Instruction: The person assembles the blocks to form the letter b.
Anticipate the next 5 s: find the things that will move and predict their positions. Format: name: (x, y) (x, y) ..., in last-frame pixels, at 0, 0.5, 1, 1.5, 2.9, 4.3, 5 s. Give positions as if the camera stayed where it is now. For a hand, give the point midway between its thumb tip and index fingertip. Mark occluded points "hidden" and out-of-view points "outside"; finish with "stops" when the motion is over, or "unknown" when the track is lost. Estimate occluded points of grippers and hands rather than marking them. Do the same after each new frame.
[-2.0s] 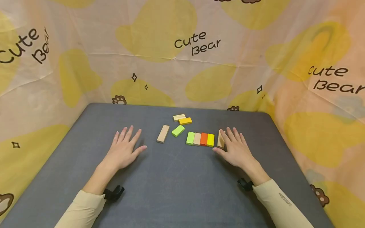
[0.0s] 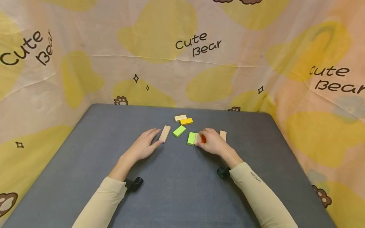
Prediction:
short plain wooden block: (198, 138) (198, 138) (198, 138) (197, 138) (176, 154) (168, 162) hidden
right hand: (195, 139) (194, 140) (194, 139) (192, 138) (172, 154) (164, 164) unknown

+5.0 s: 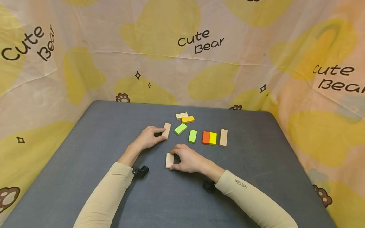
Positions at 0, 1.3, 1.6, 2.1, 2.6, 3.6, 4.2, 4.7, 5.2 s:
left hand: (163, 133) (162, 138) (162, 147) (166, 160) (166, 162) stops

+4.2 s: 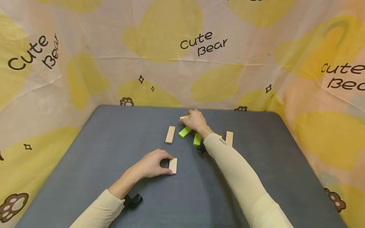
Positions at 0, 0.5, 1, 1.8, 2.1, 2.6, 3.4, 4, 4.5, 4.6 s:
pale striped wooden block: (184, 118) (184, 118) (183, 119) (184, 123) (183, 126) (178, 134) (174, 148) stops
right hand: (182, 117) (181, 119) (180, 119) (181, 122) (180, 126) (176, 135) (171, 149) stops

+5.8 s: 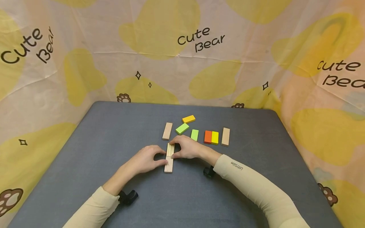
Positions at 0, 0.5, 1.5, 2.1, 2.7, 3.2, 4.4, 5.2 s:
left hand: (164, 159) (161, 136) (166, 128) (166, 131) (166, 130) (170, 132) (170, 133) (169, 137)
right hand: (167, 151) (168, 151) (168, 151) (168, 151) (168, 152) (168, 154) (168, 154) (178, 148)

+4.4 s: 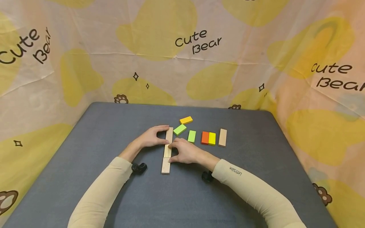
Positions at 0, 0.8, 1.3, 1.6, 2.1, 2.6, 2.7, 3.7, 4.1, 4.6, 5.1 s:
long wooden block: (222, 137) (222, 137) (222, 137) (222, 137) (222, 137) (222, 137) (222, 137) (202, 129) (191, 126) (182, 121) (173, 116)
right hand: (166, 155) (176, 149) (194, 139) (206, 136) (218, 135) (218, 136) (218, 136) (197, 129) (186, 125) (177, 120) (169, 115)

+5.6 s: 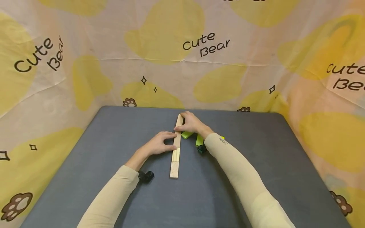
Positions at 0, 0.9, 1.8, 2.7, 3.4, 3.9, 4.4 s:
right hand: (175, 121) (174, 122) (180, 121) (184, 131) (187, 136) (188, 137) (186, 141)

